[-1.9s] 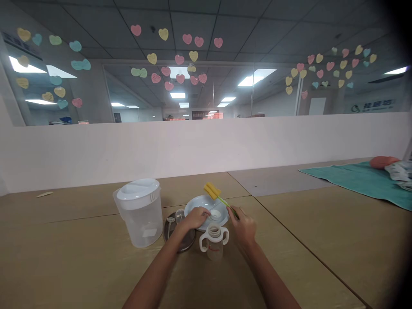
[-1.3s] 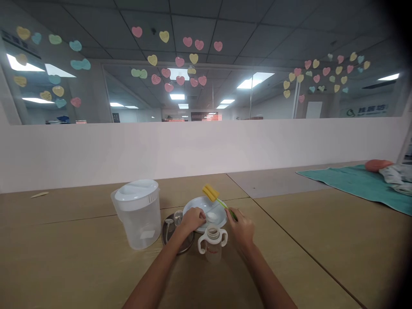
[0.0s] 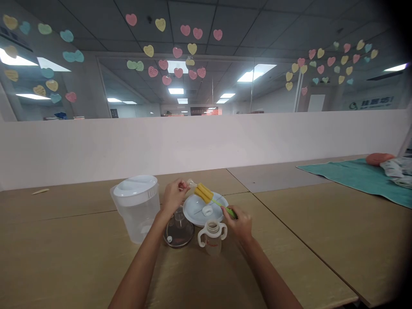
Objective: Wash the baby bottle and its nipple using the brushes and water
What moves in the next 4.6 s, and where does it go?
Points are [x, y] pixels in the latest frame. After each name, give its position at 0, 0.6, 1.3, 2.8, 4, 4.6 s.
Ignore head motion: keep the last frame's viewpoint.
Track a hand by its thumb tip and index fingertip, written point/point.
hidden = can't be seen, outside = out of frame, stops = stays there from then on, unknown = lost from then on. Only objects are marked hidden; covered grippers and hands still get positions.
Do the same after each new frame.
left hand: [189, 186]/[185, 189] [202, 194]/[195, 192] [197, 188]/[194, 187] [199, 187]/[195, 184] [199, 186]/[199, 181] [194, 191]/[190, 171]

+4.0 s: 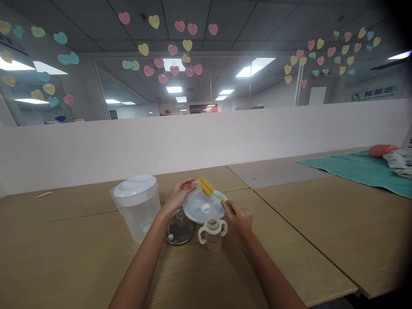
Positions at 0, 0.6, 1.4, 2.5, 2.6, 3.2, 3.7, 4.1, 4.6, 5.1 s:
clear silicone nipple: [196, 185] [189, 188] [191, 188] [194, 189] [189, 195] [180, 225] stops
white bottle collar ring: [206, 208] [206, 208] [206, 208] [206, 208] [206, 208] [206, 208] [206, 208] [206, 208] [205, 206] [197, 181]
left hand: [197, 184]/[197, 179] [192, 189]/[188, 170] [188, 190]/[194, 174] [187, 195]/[199, 181] [182, 199]/[194, 186] [181, 225]/[184, 215] [182, 210]/[185, 205] [189, 207]/[193, 203] [205, 210]/[207, 201] [198, 185]/[196, 181]

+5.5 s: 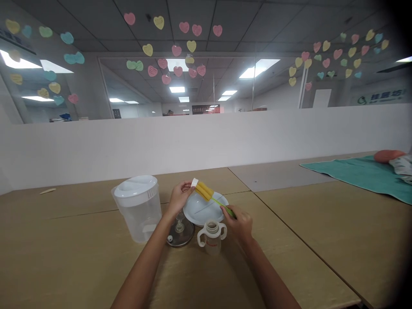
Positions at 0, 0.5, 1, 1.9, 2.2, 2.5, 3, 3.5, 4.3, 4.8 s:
yellow sponge brush with green handle: [213, 199] [216, 197] [219, 196] [219, 194] [219, 195] [219, 196] [218, 196] [219, 194] [206, 204] [208, 206]
white bottle collar ring: [194, 184] [197, 186] [188, 194] [180, 193] [180, 204] [178, 222] [179, 229] stops
baby bottle with white handles: [212, 237] [212, 237] [212, 237] [212, 237] [212, 237] [212, 237] [212, 237] [213, 237] [179, 193] [184, 192]
left hand: [195, 187]/[194, 184] [197, 189]/[197, 186] [184, 195]/[186, 197] [183, 195]/[177, 188] [180, 209]/[179, 195] [182, 224]/[183, 211] [185, 228]/[186, 218] [213, 238]/[215, 216] [188, 200]/[192, 187] [189, 198]/[202, 196]
right hand: [224, 208]/[226, 209] [225, 206]/[229, 207] [228, 204]/[230, 206] [228, 204]/[231, 205] [228, 204]/[231, 205] [227, 204]/[231, 206] [227, 204]/[230, 206] [227, 204]/[230, 205] [217, 213]/[218, 211] [216, 215]/[218, 212]

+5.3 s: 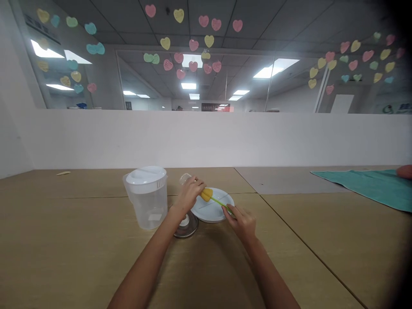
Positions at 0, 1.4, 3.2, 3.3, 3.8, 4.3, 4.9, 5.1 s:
yellow sponge brush with green handle: [214, 200] [239, 213] [229, 210] stops
baby bottle with white handles: [191, 186] [212, 234] stops
thin wire straw brush: [212, 203] [212, 203] [212, 203] [212, 203] [212, 207] [222, 192] [223, 200] [222, 199]
bottle straw with disc and weighted ball: [177, 220] [177, 220] hidden [180, 199] [195, 191] [204, 198] [209, 201] [212, 200]
left hand: [195, 189]/[207, 188] [218, 240]/[226, 216] unknown
right hand: [225, 208]/[227, 206] [237, 219]/[236, 216] [223, 206]/[224, 213] [222, 205]/[220, 208] [219, 205]/[217, 205] [233, 193]/[242, 193] [220, 201]/[222, 198] [221, 201]/[219, 198]

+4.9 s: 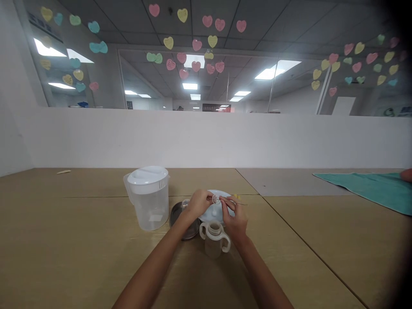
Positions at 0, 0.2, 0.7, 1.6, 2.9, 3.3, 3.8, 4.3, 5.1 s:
thin wire straw brush: [230, 202] [229, 201] [229, 202] [226, 203] [235, 204] [237, 204] [246, 203] [241, 204] [226, 204]
bottle straw with disc and weighted ball: [214, 203] [217, 202] [218, 203] [218, 202] [222, 202] [220, 199] [219, 199] [213, 200] [212, 189]
left hand: [217, 199]/[217, 205] [221, 200]/[221, 206] [223, 203]/[218, 211] [221, 200]/[221, 205] [225, 199]/[225, 201] [221, 197]/[223, 197] [221, 199]/[223, 198] [210, 199]/[210, 203] [214, 187]/[217, 191]
right hand: [224, 203]/[225, 199] [224, 202]/[223, 199] [232, 205]/[229, 201] [226, 206]/[224, 203] [239, 207]/[238, 208] [247, 210]/[245, 210] [268, 208]/[266, 208] [267, 201]/[264, 202] [241, 200]/[239, 203]

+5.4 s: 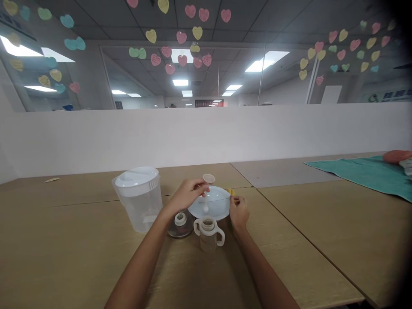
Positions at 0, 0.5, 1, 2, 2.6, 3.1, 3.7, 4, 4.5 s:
clear silicone nipple: [180, 217] hidden hidden [181, 207] [218, 196] [220, 201] [224, 208] [229, 203] [230, 203]
white bottle collar ring: [180, 219] [180, 219] [180, 219] [181, 209] [218, 197] [226, 203] [225, 207] [230, 203] [231, 203]
bottle straw with disc and weighted ball: [206, 189] [211, 199] [208, 216] [209, 226] [209, 226] [209, 226] [209, 226] hidden hidden
left hand: [208, 187]/[210, 190] [214, 196]/[216, 201] [206, 217]/[208, 217] [181, 204]/[185, 201] [219, 194]/[216, 197] [228, 205]/[222, 203] [226, 201]/[220, 208] [232, 211]/[229, 203] [228, 210]/[227, 204]
right hand: [233, 195]/[232, 198] [232, 196]/[233, 199] [233, 196]/[232, 199] [237, 194]/[233, 195] [223, 203]/[223, 192] [222, 204]/[223, 195] [219, 207]/[226, 197] [223, 204]/[231, 195] [224, 205]/[230, 195]

